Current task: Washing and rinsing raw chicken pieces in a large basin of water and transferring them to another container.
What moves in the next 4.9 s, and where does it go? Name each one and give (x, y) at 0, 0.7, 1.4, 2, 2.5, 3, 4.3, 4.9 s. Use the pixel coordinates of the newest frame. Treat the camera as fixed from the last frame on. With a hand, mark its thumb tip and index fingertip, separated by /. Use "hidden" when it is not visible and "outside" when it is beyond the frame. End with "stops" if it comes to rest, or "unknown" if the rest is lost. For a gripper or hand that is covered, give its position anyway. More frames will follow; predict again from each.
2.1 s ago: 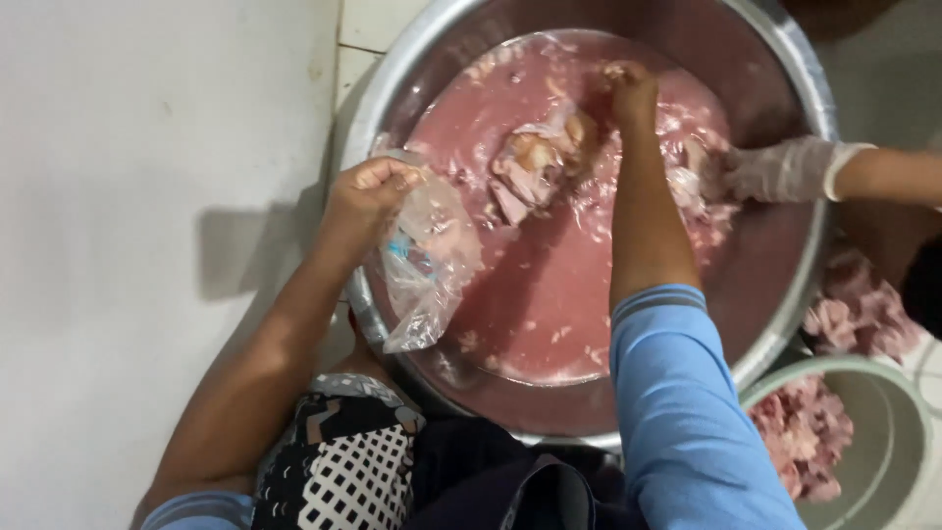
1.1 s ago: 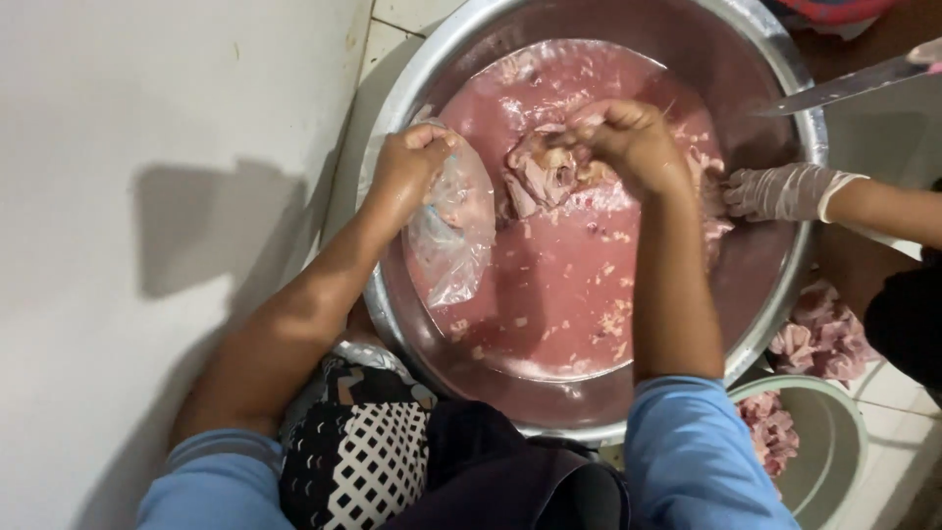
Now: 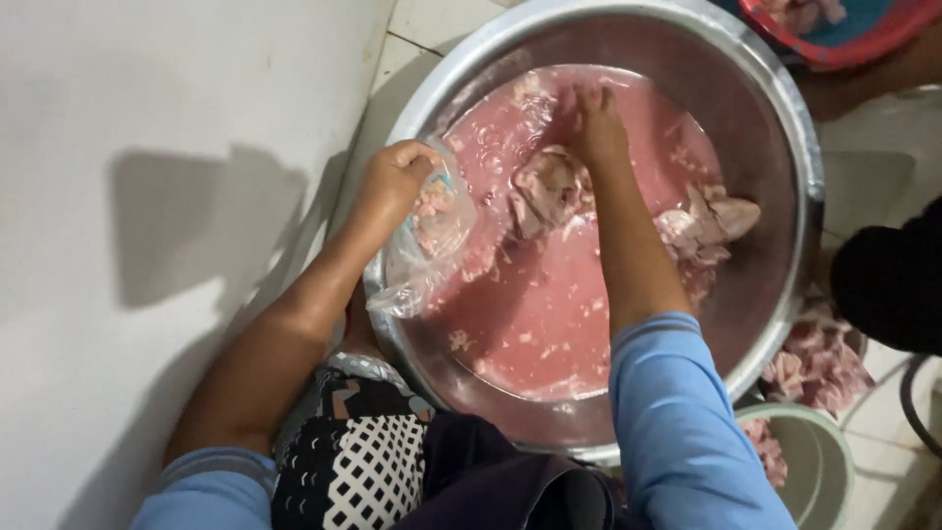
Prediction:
clear plastic bag of chicken scraps: (428, 236) (426, 216) (441, 244) (426, 224) (423, 236) (424, 221) stops
left hand: (428, 165)/(439, 168) (432, 147)/(442, 155) (450, 153)/(457, 152) (433, 154)/(445, 157) (442, 155)/(454, 157) (427, 159)/(438, 164) (435, 159)/(443, 167) (438, 163)/(447, 170)
right hand: (571, 119)/(580, 85) (503, 90)/(499, 85) (469, 206)/(453, 199) (477, 160)/(478, 158) (467, 186)/(455, 179) (561, 107)/(561, 109) (491, 179)/(504, 169) (561, 202)/(557, 193)

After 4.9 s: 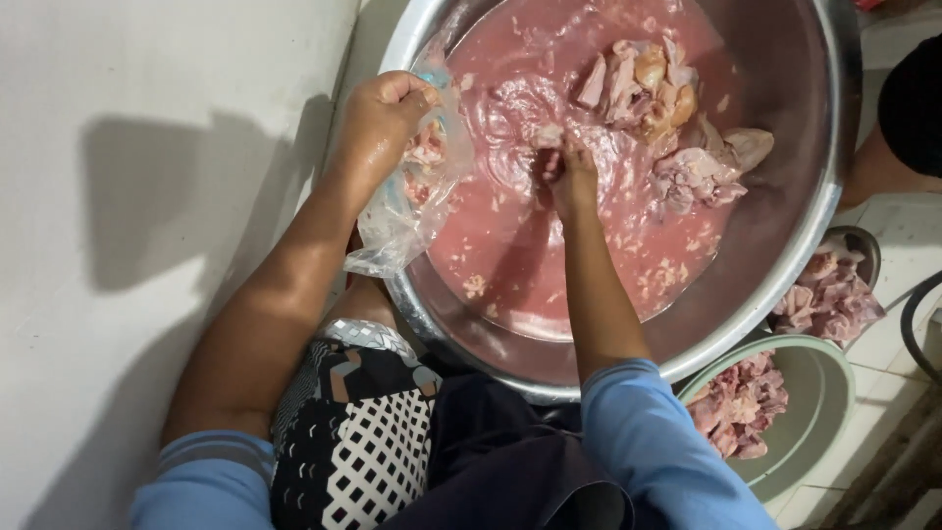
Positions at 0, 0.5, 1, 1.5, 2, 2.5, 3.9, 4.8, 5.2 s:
clear plastic bag of chicken scraps: (417, 177) (421, 185) (417, 206) (423, 186) (427, 188) (427, 195) (446, 194) (455, 192) (460, 201)
left hand: (428, 98)/(438, 107) (434, 105)/(445, 111) (440, 113)/(449, 114) (430, 101)/(439, 105) (435, 103)/(442, 109) (442, 109)/(454, 114) (442, 121)/(451, 121) (445, 121)/(454, 125) (454, 131)/(464, 128)
right hand: (568, 145)/(564, 134) (518, 174)/(509, 171) (438, 167)/(436, 137) (567, 164)/(593, 123) (612, 170)/(609, 175) (511, 197)/(507, 188) (639, 213)/(661, 191) (645, 252)/(645, 244) (634, 232)/(637, 224)

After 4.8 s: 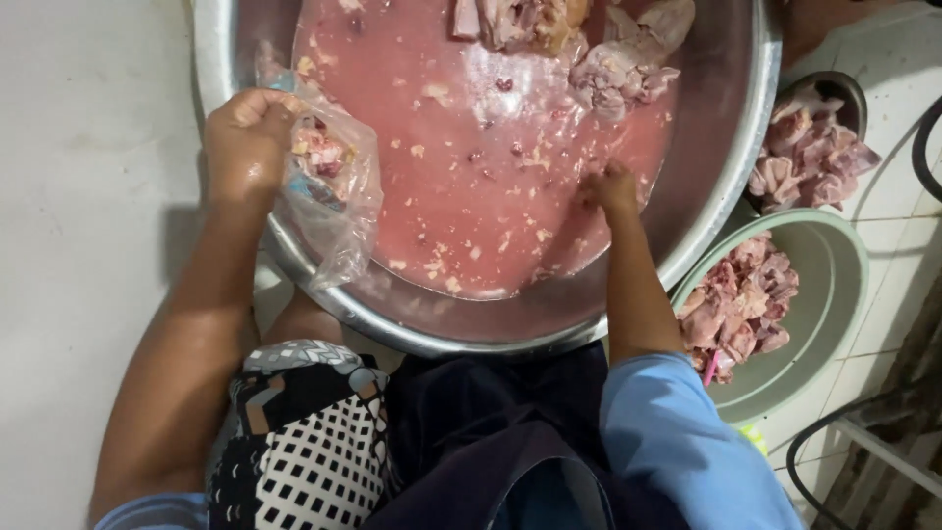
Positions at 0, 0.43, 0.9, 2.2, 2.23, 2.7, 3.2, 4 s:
clear plastic bag of chicken scraps: (330, 184) (343, 191) (345, 196) (358, 190) (356, 187) (358, 195) (356, 197) (351, 203)
small pale chicken scrap: hidden hidden hidden (465, 232) (449, 223) hidden hidden hidden
left hand: (285, 112)/(298, 112) (304, 119)/(316, 111) (307, 123)/(318, 114) (327, 124)/(343, 120) (329, 124)/(342, 118) (320, 121)/(339, 120) (319, 126)/(332, 129) (318, 126)/(330, 130)
right hand: (594, 177)/(591, 168) (540, 166)/(540, 157) (509, 146)/(503, 134) (463, 249)/(458, 234) (442, 241)/(437, 224) (528, 190)/(536, 164) (556, 233)/(557, 236) (509, 283)/(501, 292)

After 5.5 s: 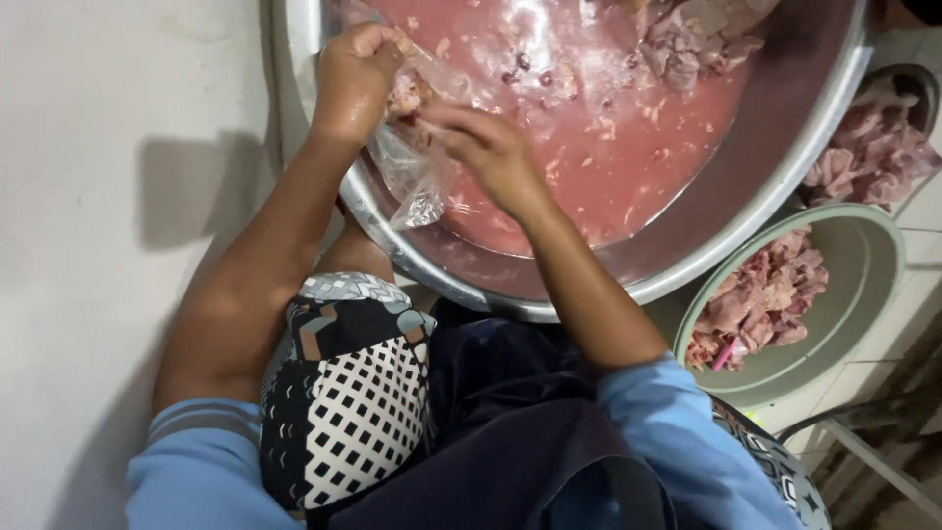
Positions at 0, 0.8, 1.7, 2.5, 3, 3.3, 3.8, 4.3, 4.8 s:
clear plastic bag of chicken scraps: (414, 140) (412, 129) (407, 128) (402, 122) (377, 88) (373, 101) (380, 91) (378, 55) (390, 87)
left hand: (395, 50)/(408, 52) (386, 51)/(397, 53) (382, 46)/(395, 53) (366, 34)/(378, 31) outside/(365, 9) (358, 6)/(372, 12) (350, 3)/(365, 11) outside outside
right hand: (459, 134)/(445, 123) (576, 54)/(571, 58) (614, 80)/(635, 70) (447, 54)/(419, 51) outside outside outside outside outside

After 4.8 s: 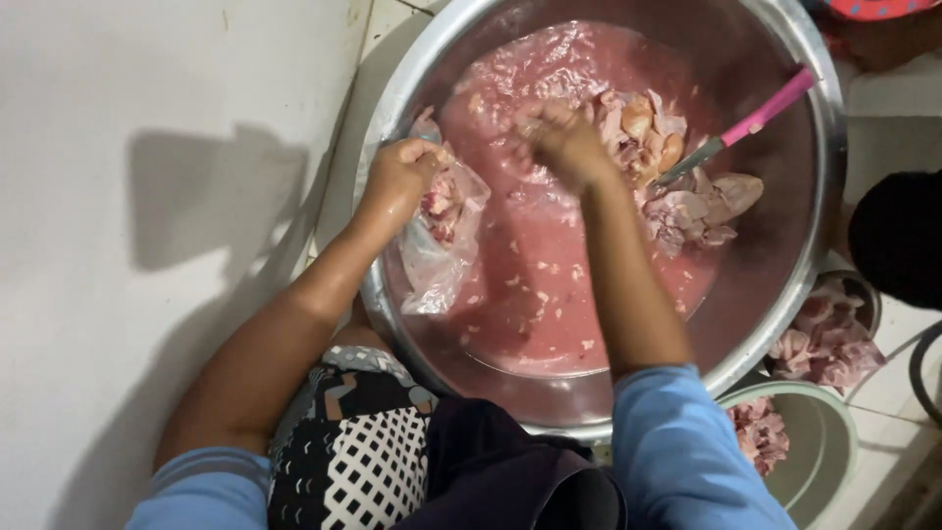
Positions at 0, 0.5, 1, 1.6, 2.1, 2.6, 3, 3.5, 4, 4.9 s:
clear plastic bag of chicken scraps: (440, 228) (423, 228) (419, 224) (422, 234) (433, 236) (438, 229) (438, 233) (441, 236) (443, 235) (441, 256)
left hand: (432, 160)/(444, 163) (418, 160)/(429, 162) (422, 150)/(432, 153) (426, 157)/(433, 163) (441, 168)/(449, 171) (435, 160)/(443, 165) (441, 162)/(450, 167) (444, 166)/(453, 171) (443, 164)/(451, 169) (449, 172)/(459, 171)
right hand: (516, 124)/(511, 122) (507, 145)/(499, 129) (464, 168)/(449, 163) (443, 269)/(432, 257) (470, 249)/(465, 243) (486, 173)/(488, 132) (531, 187)/(525, 180) (568, 174)/(544, 128) (517, 160)/(504, 154) (459, 246)/(447, 221)

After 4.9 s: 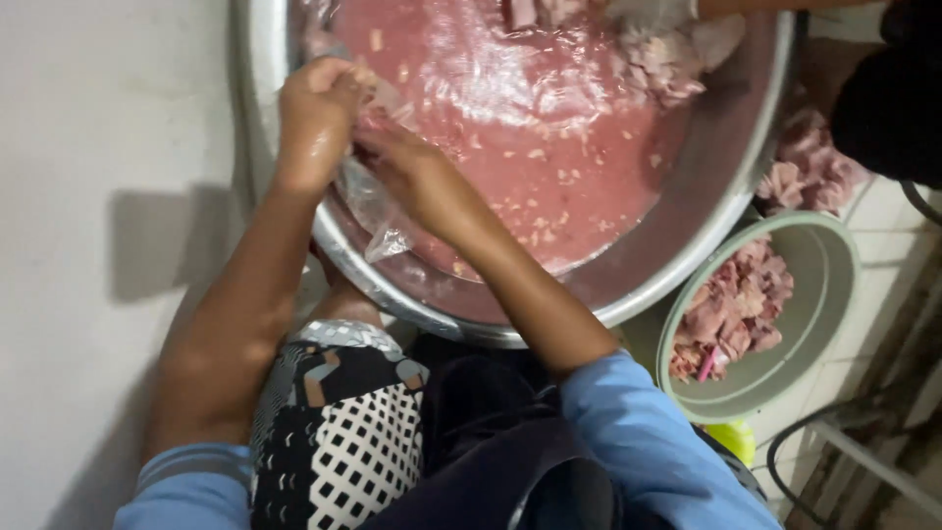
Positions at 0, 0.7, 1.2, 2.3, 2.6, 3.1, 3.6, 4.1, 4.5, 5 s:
clear plastic bag of chicken scraps: (374, 184) (388, 153) (384, 160) (397, 165) (398, 160) (397, 166) (401, 168) (393, 166) (393, 186) (388, 167)
handful of pink chicken scraps: hidden hidden hidden hidden hidden hidden (487, 278) (441, 270) (381, 135) hidden
left hand: (353, 82)/(367, 79) (358, 79)/(367, 82) (358, 82)/(366, 87) (370, 90)/(377, 92) (372, 93)/(380, 95) (372, 94)/(381, 95) (372, 96)/(382, 99) (365, 91)/(380, 92) (365, 90)/(374, 93) (376, 110)/(378, 98)
right hand: (385, 167)/(366, 141) (589, 93)/(587, 73) (567, 124)/(560, 104) (567, 171)/(569, 145) (571, 182)/(568, 175) (530, 242)/(529, 243) (486, 289)/(479, 277) (438, 256)/(422, 248) (404, 140)/(389, 130) (444, 159)/(425, 150)

